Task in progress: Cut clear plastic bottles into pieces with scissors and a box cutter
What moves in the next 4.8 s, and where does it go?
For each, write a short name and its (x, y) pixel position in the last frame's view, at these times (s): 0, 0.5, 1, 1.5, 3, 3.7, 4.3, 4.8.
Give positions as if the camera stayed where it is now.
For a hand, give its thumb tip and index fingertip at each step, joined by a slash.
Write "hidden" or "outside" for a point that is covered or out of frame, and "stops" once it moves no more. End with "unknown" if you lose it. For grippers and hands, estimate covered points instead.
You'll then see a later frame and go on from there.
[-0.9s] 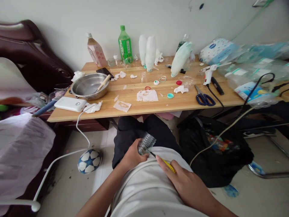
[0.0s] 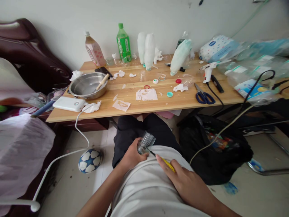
yellow and black box cutter: (167, 163) (166, 163) (167, 164) (172, 168) (169, 165) (167, 164) stops

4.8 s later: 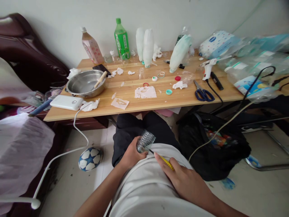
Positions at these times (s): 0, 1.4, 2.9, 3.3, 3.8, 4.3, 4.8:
clear ribbed plastic bottle section: (146, 141) (140, 136) (131, 131) (126, 126) (125, 128) (133, 126) (131, 127)
yellow and black box cutter: (166, 162) (217, 93) (224, 75) (231, 82) stops
blue-handled scissors: (202, 92) (202, 92) (202, 92) (199, 88) (206, 89) (192, 148) (163, 156)
left hand: (145, 153)/(144, 139) (142, 144)/(135, 135) (127, 132)/(122, 124) (121, 129)/(115, 123) (120, 131)/(112, 122) (128, 128)/(119, 120) (129, 131)/(118, 121)
right hand: (177, 172)/(156, 155) (209, 99)/(216, 94) (221, 75)/(227, 72) (195, 91)/(199, 97) (200, 89)/(207, 98) (180, 151)/(172, 138) (155, 154)/(155, 162)

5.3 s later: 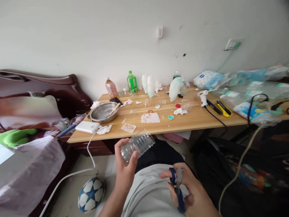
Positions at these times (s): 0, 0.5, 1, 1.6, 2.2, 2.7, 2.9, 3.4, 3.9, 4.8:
clear ribbed plastic bottle section: (138, 145) (141, 148) (138, 148) (140, 148) (141, 149) (149, 153) (150, 153) (152, 155) (152, 156) (150, 160)
blue-handled scissors: (177, 186) (167, 187) (164, 191) (161, 185) (163, 187) (167, 187) (168, 186) (168, 187) (166, 190) (165, 193)
left hand: (134, 150)/(127, 142) (141, 155)/(131, 145) (138, 152)/(128, 143) (142, 155)/(132, 147) (141, 156)/(132, 147) (146, 161)/(140, 152) (147, 162)/(142, 151) (148, 164)/(144, 156) (142, 170)/(137, 149) (140, 157)/(141, 147)
right hand: (168, 182)/(163, 177) (162, 192)/(157, 184) (164, 203)/(163, 193) (160, 197)/(159, 188) (160, 200)/(160, 194) (161, 194)/(160, 191) (162, 195)/(162, 193) (162, 195)/(165, 196) (167, 199)/(165, 191) (171, 203)/(168, 196)

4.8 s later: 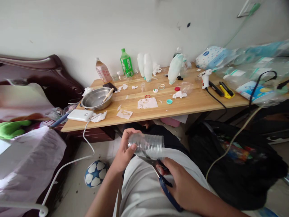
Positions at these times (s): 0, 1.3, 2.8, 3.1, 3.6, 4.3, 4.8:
blue-handled scissors: (160, 174) (163, 170) (164, 168) (164, 168) (166, 169) (168, 169) (169, 168)
left hand: (135, 143)/(137, 133) (136, 143)/(137, 138) (136, 143)/(137, 140) (137, 143)/(137, 140) (137, 145)/(137, 141) (134, 143)/(137, 135) (140, 146)/(139, 140)
right hand: (166, 181)/(163, 176) (165, 177)/(162, 170) (165, 173)/(166, 174) (165, 172)/(166, 174) (168, 172)/(168, 174) (170, 174)/(168, 173) (170, 174)/(165, 168)

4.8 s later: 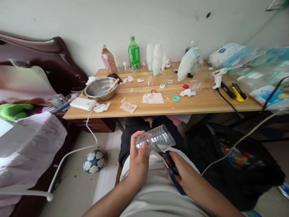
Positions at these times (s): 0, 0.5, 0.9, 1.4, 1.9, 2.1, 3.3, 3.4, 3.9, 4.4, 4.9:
clear ribbed plastic bottle section: (155, 140) (148, 136) (145, 132) (150, 135) (149, 134) (148, 135) (152, 141) stops
blue-handled scissors: (170, 165) (172, 166) (165, 167) (163, 171) (166, 169) stops
left hand: (143, 141)/(143, 134) (135, 138)/(132, 131) (132, 130)/(140, 130) (140, 135)/(141, 131) (133, 135)/(139, 132) (135, 137)/(137, 132) (144, 150)/(139, 139) (143, 150)/(139, 139) (144, 152)/(139, 140) stops
right hand: (170, 171)/(165, 164) (177, 176)/(169, 166) (169, 175)/(164, 167) (168, 177)/(161, 164) (172, 179)/(165, 168) (172, 179)/(167, 170) (167, 176)/(164, 168) (167, 176)/(164, 168) (170, 177)/(169, 173) (169, 178)/(170, 175) (168, 179)/(170, 177)

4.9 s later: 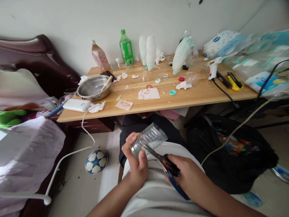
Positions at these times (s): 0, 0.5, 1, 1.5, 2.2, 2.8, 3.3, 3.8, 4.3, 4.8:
clear ribbed plastic bottle section: (149, 139) (148, 140) (147, 138) (143, 136) (146, 132) (151, 135) (155, 137) stops
left hand: (141, 152)/(135, 139) (141, 152)/(133, 140) (144, 152)/(133, 143) (145, 153)/(132, 148) (137, 135)/(135, 127) (142, 144)/(137, 133) (144, 141)/(143, 134) (148, 146)/(142, 135) (149, 147)/(142, 135) (151, 148)/(143, 135)
right hand: (168, 174)/(170, 172) (168, 173)/(171, 174) (168, 174)/(171, 175) (170, 175)/(173, 175) (172, 172)/(170, 169) (171, 174)/(169, 170) (177, 175)/(171, 168) (172, 177)/(171, 172) (173, 176)/(171, 171) (175, 177)/(171, 173)

